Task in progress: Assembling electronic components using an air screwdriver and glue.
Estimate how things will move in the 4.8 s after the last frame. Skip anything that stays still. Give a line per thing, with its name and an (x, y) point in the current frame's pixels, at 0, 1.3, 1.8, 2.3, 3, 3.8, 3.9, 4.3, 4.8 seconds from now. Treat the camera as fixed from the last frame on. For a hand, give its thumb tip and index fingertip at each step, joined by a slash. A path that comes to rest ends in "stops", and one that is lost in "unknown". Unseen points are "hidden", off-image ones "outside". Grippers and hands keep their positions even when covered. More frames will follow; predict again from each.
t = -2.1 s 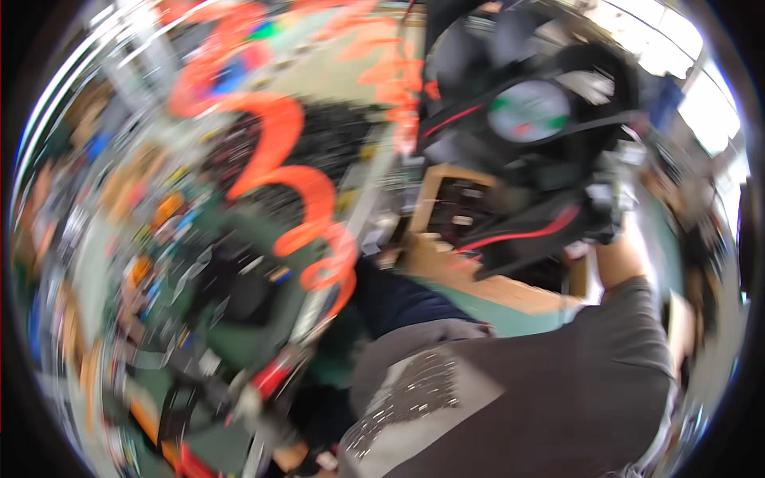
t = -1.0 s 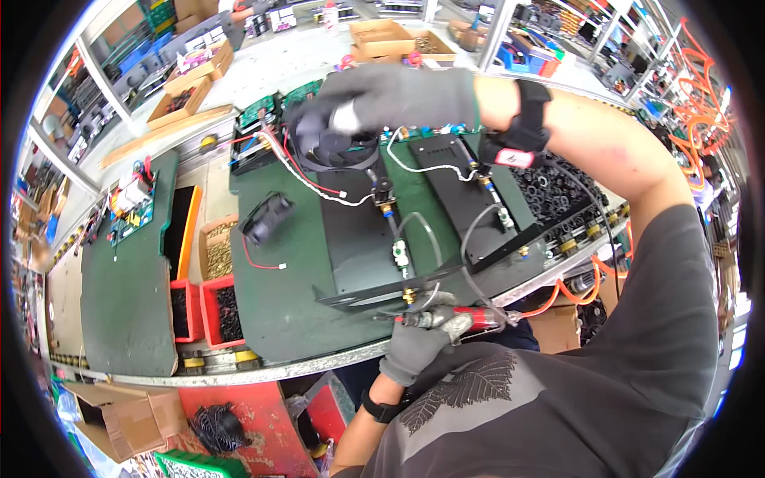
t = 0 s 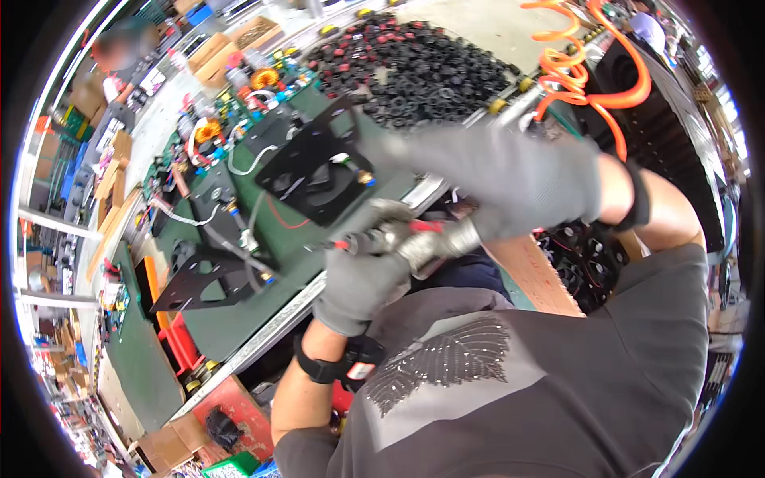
red air screwdriver: (400, 235) (419, 202) (420, 231) (414, 197) (425, 258) (333, 266) (337, 263) (338, 258) (351, 230)
orange coiled air hose: (580, 78) hidden (579, 98) (572, 117) (573, 93) (543, 109) (538, 116) (523, 88) (525, 74)
left hand: (422, 242)/(403, 221) (430, 197)/(418, 187) (416, 227)/(401, 203) (351, 174)/(339, 165) (356, 225)/(343, 204) (285, 237)/(274, 251) (289, 232)/(277, 245) (289, 249)/(269, 247) (195, 343)/(190, 334)

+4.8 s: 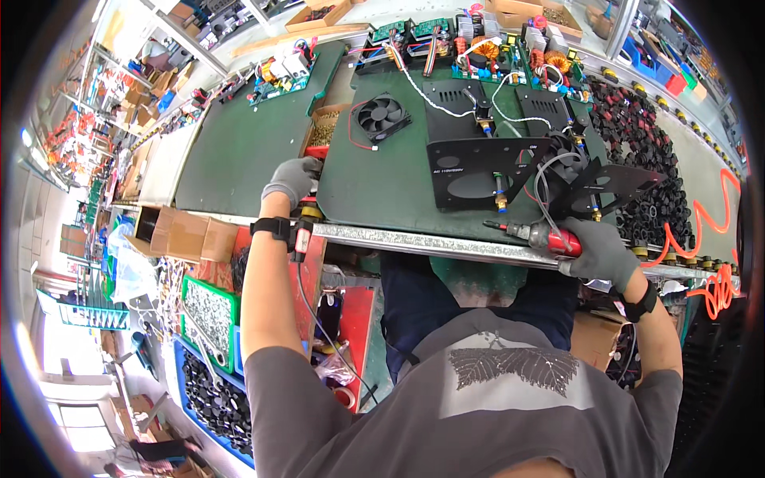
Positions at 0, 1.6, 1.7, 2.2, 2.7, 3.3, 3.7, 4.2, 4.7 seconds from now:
red air screwdriver: (544, 238) (576, 242) (575, 240) (573, 239) (574, 239) (563, 267) (487, 273) (479, 278) (488, 269)
orange coiled air hose: (715, 275) (710, 273) (712, 277) (714, 278) (716, 281) (719, 287) (705, 292) (699, 292) (677, 303)
left hand: (315, 178)/(317, 167) (405, 187)/(408, 169) (396, 191)/(399, 168) (330, 154)/(331, 152) (328, 173)/(325, 168) (374, 182)/(373, 169) (399, 201)/(409, 196) (404, 214)/(415, 210) (410, 212)/(412, 204)
right hand: (566, 267)/(563, 229) (595, 267)/(594, 237) (593, 267)/(591, 237) (590, 269)/(589, 241) (592, 267)/(588, 239) (578, 304)/(578, 263) (496, 317)/(502, 294) (489, 320)/(491, 302) (499, 314)/(484, 289)

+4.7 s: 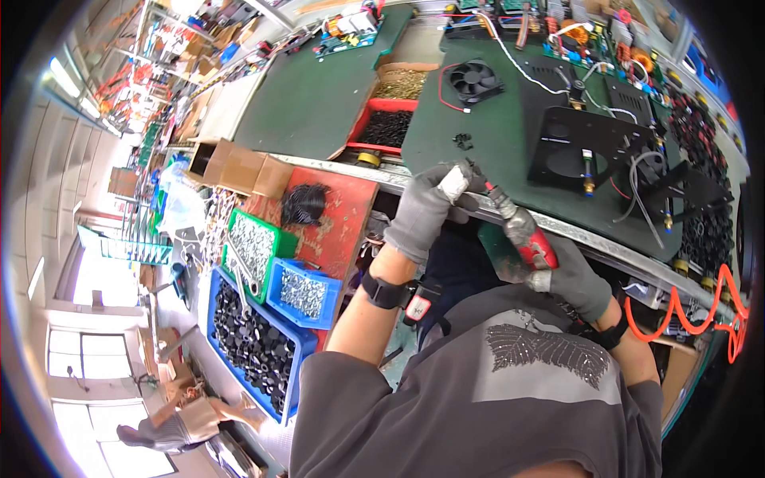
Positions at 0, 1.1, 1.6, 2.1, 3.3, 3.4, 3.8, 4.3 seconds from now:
red air screwdriver: (526, 237) (522, 245) (424, 225) (438, 230) (543, 244) (563, 253) (608, 286) (614, 269)
round wire fan grille: hidden hidden hidden (307, 203) (384, 184) (436, 179) (546, 189) (579, 168)
orange coiled air hose: (705, 317) (695, 319) (660, 256) (668, 268) (709, 303) (723, 321) hidden hidden
left hand: (455, 167)/(459, 163) (294, 208)/(281, 193) (301, 216)/(287, 192) (324, 217)/(293, 178) (424, 222)/(369, 142) (461, 215)/(416, 139) (507, 194)/(519, 154) (557, 171)/(564, 153)
right hand: (530, 285)/(519, 258) (527, 295)/(523, 265) (442, 273)/(444, 252) (453, 275)/(449, 253) (551, 298)/(537, 251) (566, 303)/(558, 256) (597, 332)/(604, 310) (598, 317)/(600, 283)

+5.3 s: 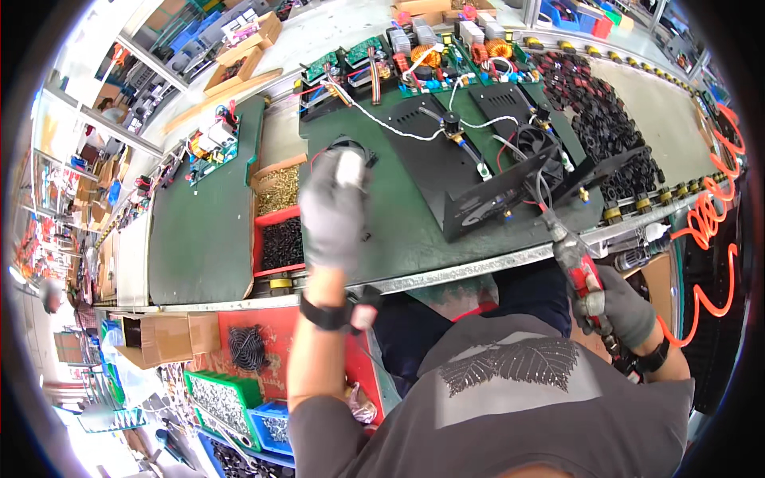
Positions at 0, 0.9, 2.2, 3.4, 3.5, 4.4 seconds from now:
red air screwdriver: (577, 265) (540, 260) (595, 294) (564, 285) (547, 291) (484, 291)
black cooling fan: (350, 155) (348, 128) (498, 217) hidden hidden hidden
orange coiled air hose: (708, 221) (717, 254) (689, 194) (707, 229) (703, 229) (692, 231)
left hand: (369, 167)/(364, 160) (331, 132)/(325, 111) (487, 197)/(492, 177) (377, 231)/(358, 213) (344, 251)/(326, 236) (386, 249)/(400, 245)
right hand: (582, 307)/(577, 295) (544, 314)/(537, 291) (580, 334)/(574, 300) (573, 329)/(570, 314) (560, 332)/(555, 316) (505, 334)/(502, 319)

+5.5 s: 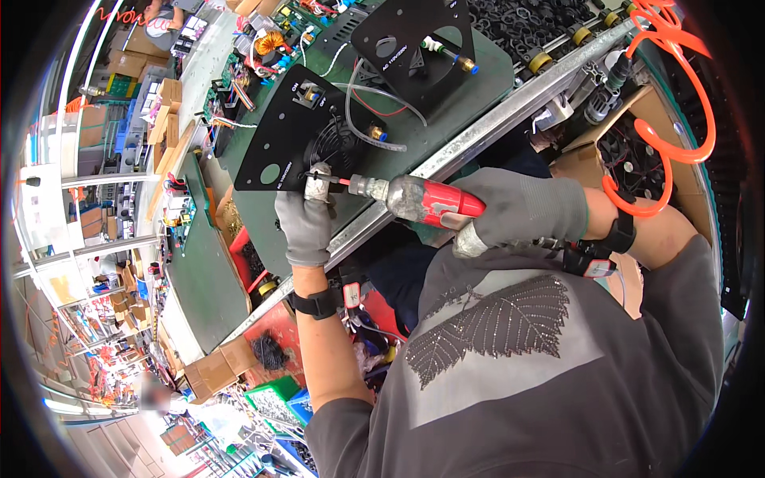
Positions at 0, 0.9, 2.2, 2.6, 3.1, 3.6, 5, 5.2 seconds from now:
red air screwdriver: (421, 200) (404, 202) (422, 221) (418, 218) (422, 227) (426, 222) (431, 223) (437, 217)
orange coiled air hose: (669, 108) (662, 118) (658, 55) (657, 56) (655, 64) (658, 75) (667, 92) (668, 100)
left hand: (324, 175)/(319, 166) (326, 166)/(323, 170) (290, 233)/(284, 231) (306, 224)/(315, 211) (329, 216)/(340, 206) (324, 214)/(336, 199) (329, 210)/(343, 196) (337, 205)/(348, 200)
right hand: (466, 250)/(439, 229) (439, 248)/(455, 240) (458, 257)/(459, 240) (453, 254)/(454, 237) (455, 260)/(464, 245) (459, 260)/(466, 248) (458, 261)/(457, 240) (465, 257)/(457, 235)

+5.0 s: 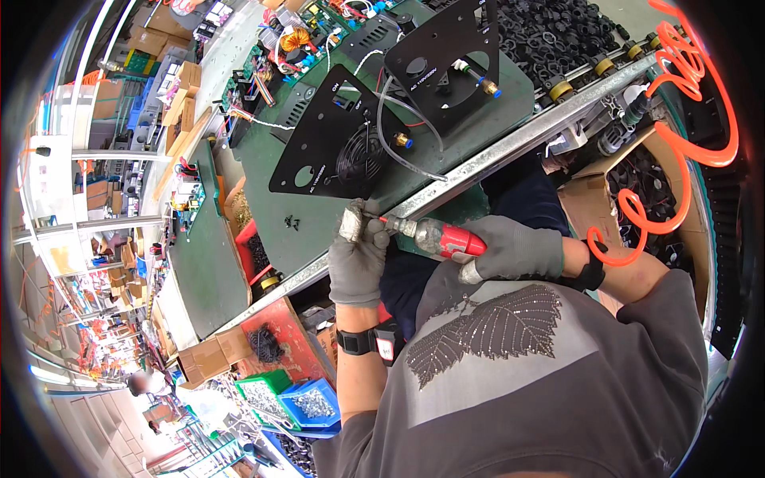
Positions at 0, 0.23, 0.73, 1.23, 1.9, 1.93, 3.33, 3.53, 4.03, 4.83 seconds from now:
red air screwdriver: (440, 238) (446, 232) (443, 221) (465, 232) (444, 236) (444, 237) (474, 182) (469, 181) (475, 222) (411, 248)
black bent metal chassis panel: (329, 137) (329, 137) (333, 132) (333, 138) (333, 138) (333, 138) (335, 137) (336, 135) (312, 167) (312, 167)
round wire fan grille: (360, 154) (360, 154) (361, 152) (360, 153) (360, 153) (360, 153) (362, 153) (363, 149) (336, 180) (336, 180)
orange coiled air hose: (681, 137) (682, 145) (680, 142) (680, 136) (677, 118) (676, 117) (688, 116) (690, 107) (672, 88) (666, 80)
left hand: (342, 214)/(357, 202) (351, 210)/(361, 206) (345, 189)/(330, 172) (311, 208)/(292, 199) (335, 215)/(355, 218) (336, 215)/(358, 217) (374, 187)/(360, 167) (372, 183)/(357, 164) (283, 238)/(265, 222) (321, 250)/(333, 237)
right hand: (462, 278)/(463, 257) (469, 274)/(463, 252) (463, 267)/(466, 251) (479, 268)/(477, 254) (467, 276)/(468, 255) (468, 276)/(469, 255) (485, 225)/(496, 223) (482, 226)/(493, 224) (500, 261)/(494, 241) (440, 281)/(437, 261)

